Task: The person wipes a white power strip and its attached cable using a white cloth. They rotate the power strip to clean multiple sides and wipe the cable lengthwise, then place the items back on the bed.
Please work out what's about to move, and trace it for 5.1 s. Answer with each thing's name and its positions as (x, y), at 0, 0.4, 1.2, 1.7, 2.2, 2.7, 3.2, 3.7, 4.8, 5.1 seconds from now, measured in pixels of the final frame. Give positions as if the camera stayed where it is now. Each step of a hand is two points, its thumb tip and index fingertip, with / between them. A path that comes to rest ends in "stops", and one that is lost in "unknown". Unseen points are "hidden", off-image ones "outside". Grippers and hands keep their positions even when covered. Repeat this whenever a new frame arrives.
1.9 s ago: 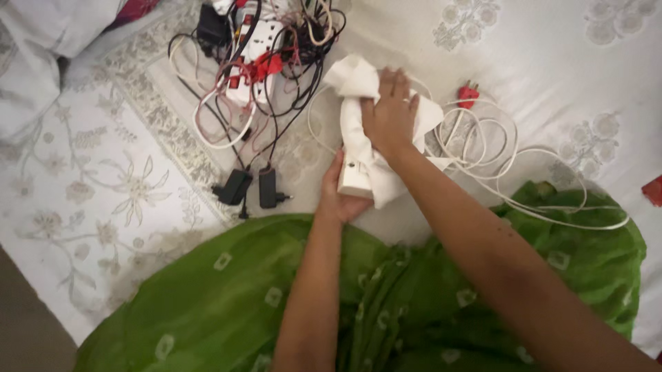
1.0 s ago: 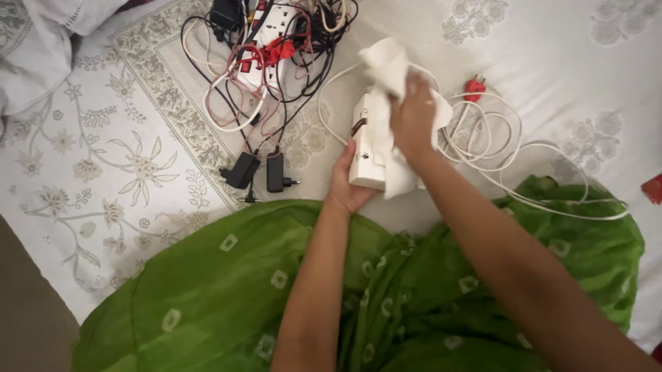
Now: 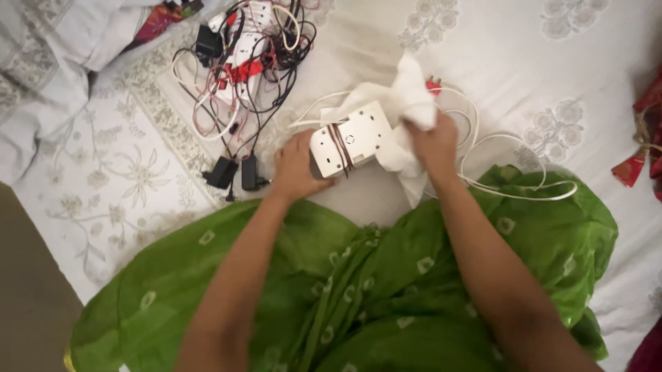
white box power strip with brown band: (350, 139) (326, 136) (329, 148) (330, 155) (329, 165) (330, 163) (331, 161) (342, 146) (325, 167) (327, 149)
white cloth: (405, 122) (365, 112) (330, 138) (347, 120) (326, 120) (322, 143) (325, 115) (357, 104) (336, 123) (361, 111)
left hand: (332, 183)/(312, 131) (334, 167)/(298, 126) (336, 183)/(318, 143) (336, 179)/(317, 138) (337, 177)/(329, 147) (335, 181)/(324, 147) (335, 179)/(321, 141) (336, 178)/(316, 138) (330, 175)/(313, 138) (335, 177)/(310, 132)
right hand: (437, 94)/(444, 90) (383, 138)/(406, 96) (331, 164)/(327, 127) (367, 132)/(386, 100) (353, 137)/(364, 99) (327, 181)/(312, 143) (350, 148)/(359, 107) (390, 125)/(396, 93) (347, 166)/(327, 135) (348, 156)/(334, 127)

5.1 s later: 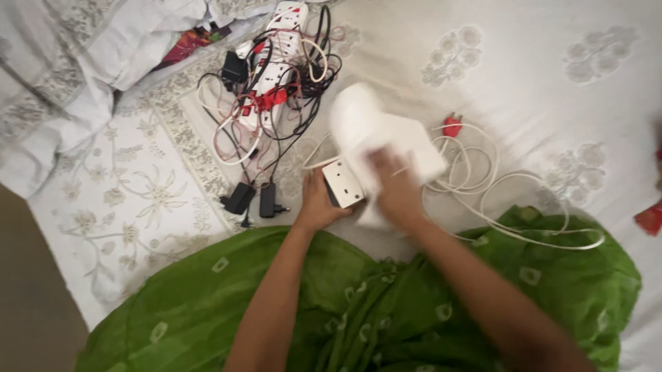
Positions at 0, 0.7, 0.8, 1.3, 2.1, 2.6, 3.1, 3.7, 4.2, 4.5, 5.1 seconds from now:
white box power strip with brown band: (346, 182) (346, 182) (346, 183) (346, 186) (348, 184) (348, 180) (339, 180) (345, 200) (320, 167) (282, 165) (315, 160)
white cloth: (385, 148) (394, 145) (370, 163) (390, 148) (402, 148) (393, 141) (419, 104) (387, 192) (403, 205) stops
white cable with red plug: (484, 184) (484, 184) (484, 184) (484, 184) (484, 184) (484, 184) (484, 184) (484, 184) (490, 178) (493, 175) (489, 171)
left hand: (353, 211)/(330, 164) (352, 209)/(334, 167) (349, 206)/(342, 174) (355, 210)/(331, 164) (356, 210)/(330, 164) (351, 205)/(329, 160) (338, 227)/(343, 142) (347, 145)/(340, 105) (264, 106)/(299, 110) (245, 123)/(270, 126) (383, 162)/(377, 172)
right hand: (369, 192)/(357, 163) (374, 191)/(365, 157) (340, 213)/(335, 179) (369, 188)/(360, 159) (377, 193)/(368, 158) (389, 171)/(377, 141) (418, 154)/(416, 139) (376, 184)/(368, 170) (401, 164)/(380, 149) (422, 150)/(400, 139) (403, 150)/(387, 152)

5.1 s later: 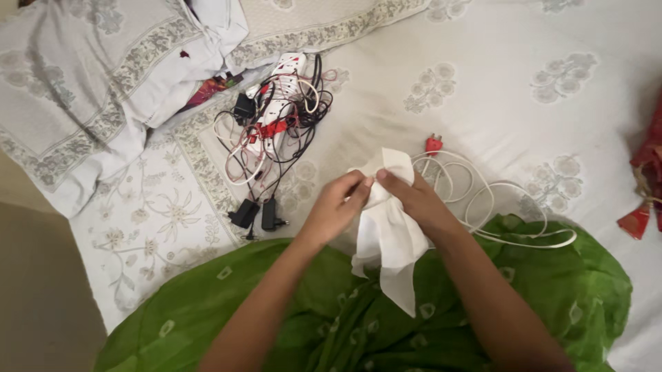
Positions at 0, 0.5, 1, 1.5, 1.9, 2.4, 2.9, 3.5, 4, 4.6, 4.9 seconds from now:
white box power strip with brown band: (317, 186) (348, 175) (309, 191) (302, 196) (322, 201) (306, 219) (305, 232) stops
white cloth: (388, 217) (392, 205) (418, 189) (409, 196) (415, 193) (424, 194) (416, 205) (430, 192) (408, 210) (426, 192) (422, 194)
white cable with red plug: (471, 194) (477, 198) (367, 153) (400, 156) (358, 146) (350, 141) (406, 163) (326, 138) (404, 168) (325, 136) (355, 153)
left hand: (367, 183)/(365, 192) (343, 153)/(348, 169) (309, 155)/(311, 175) (389, 148)/(386, 170) (288, 127)/(279, 157) (250, 134)/(249, 151) (393, 157)/(387, 168) (202, 115)/(203, 145) (410, 171)/(389, 185) (208, 107)/(209, 141) (291, 146)/(294, 126)
right hand: (381, 172)/(373, 175) (394, 160)/(384, 157) (436, 140)/(424, 132) (416, 154)/(406, 146) (427, 146)/(418, 132) (458, 141)/(441, 134) (419, 160)/(410, 150) (445, 143)/(436, 137) (412, 166)/(399, 159) (437, 140)/(426, 135) (427, 151)/(422, 149)

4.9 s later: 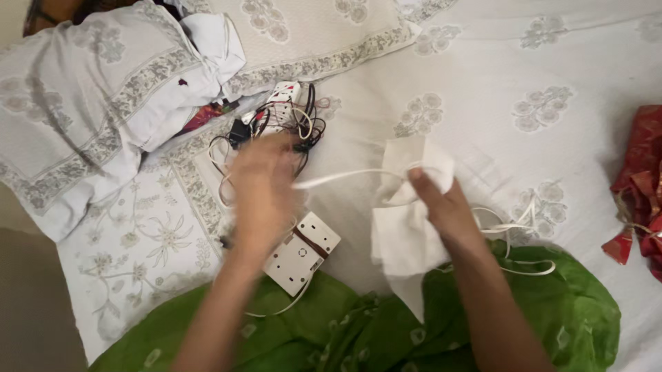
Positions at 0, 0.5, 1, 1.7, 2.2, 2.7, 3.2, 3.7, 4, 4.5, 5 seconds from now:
white cloth: (411, 214) (402, 200) (413, 200) (410, 178) (418, 180) (399, 190) (414, 191) (411, 180) (404, 187) (416, 183) (401, 189)
white cable with red plug: (346, 175) (345, 164) (320, 147) (356, 171) (300, 151) (361, 305) (318, 157) (361, 308) (378, 175) (326, 138) (358, 315)
left hand: (285, 168)/(288, 149) (303, 143)/(301, 175) (195, 137)/(207, 150) (319, 155)/(324, 174) (164, 120)/(162, 157) (390, 203)/(380, 196) (220, 138)/(217, 174) (395, 183)/(391, 187) (359, 165)/(363, 176) (231, 123)/(245, 159) (390, 195)/(382, 198)
right hand: (414, 173)/(409, 171) (408, 172)/(400, 167) (434, 163)/(422, 165) (404, 177)/(404, 179) (425, 164)/(421, 170) (396, 191)/(391, 189) (435, 165)/(427, 169) (415, 180)/(406, 178) (409, 178)/(410, 180) (429, 163)/(426, 175) (401, 185)/(397, 188)

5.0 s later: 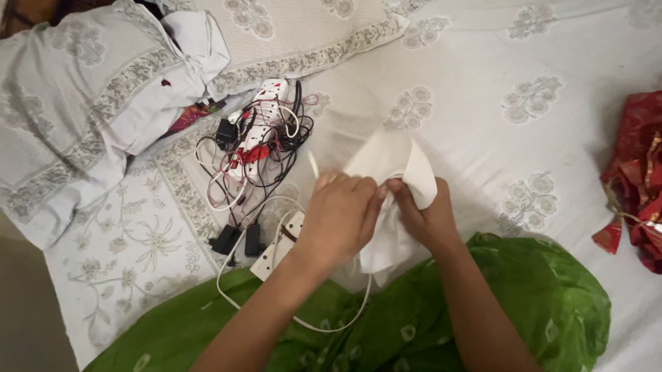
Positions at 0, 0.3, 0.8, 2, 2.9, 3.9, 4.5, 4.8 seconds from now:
white cloth: (393, 186) (390, 187) (402, 178) (403, 183) (410, 190) (394, 203) (433, 185) (500, 172)
white cable with red plug: (352, 315) (348, 255) (330, 159) (357, 302) (339, 112) (362, 163) (354, 159) (340, 257)
left hand: (381, 193)/(373, 196) (345, 173)/(329, 194) (248, 135)/(246, 186) (375, 193)/(373, 180) (354, 202)/(303, 149) (348, 157)/(336, 194) (310, 164)/(311, 194) (325, 193)/(341, 190)
right hand: (393, 181)/(389, 185) (396, 177)/(396, 173) (410, 168)/(413, 162) (408, 175)/(403, 180) (432, 165)/(425, 171) (407, 167)/(401, 167) (474, 148)/(462, 174) (506, 137)/(498, 142)

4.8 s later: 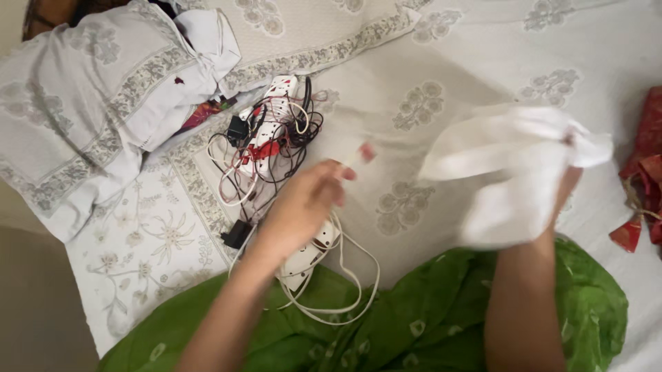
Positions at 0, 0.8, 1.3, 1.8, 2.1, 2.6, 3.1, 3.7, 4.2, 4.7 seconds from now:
white cloth: (512, 165) (394, 185) (472, 148) (407, 159) (448, 152) (428, 153) (468, 151) (422, 149) (507, 141) (363, 179)
white cable with red plug: (346, 248) (355, 153) (349, 254) (362, 149) (315, 124) (352, 255) (326, 128) (368, 145) (359, 142) (347, 278)
left hand: (332, 185)/(348, 182) (331, 146)/(344, 161) (350, 174)/(360, 169) (325, 151)/(336, 157) (265, 134)/(285, 138) (352, 166)/(363, 165) (297, 138)/(313, 146) (337, 150)/(348, 156) (334, 149)/(346, 155) (365, 208)/(373, 184)
right hand: (518, 130)/(511, 135) (408, 173)/(400, 171) (477, 154)/(476, 149) (413, 174)/(409, 164) (469, 147)/(465, 151) (419, 179)/(408, 167) (461, 158)/(470, 151) (427, 171)/(420, 162) (500, 136)/(547, 110) (396, 197)/(395, 164)

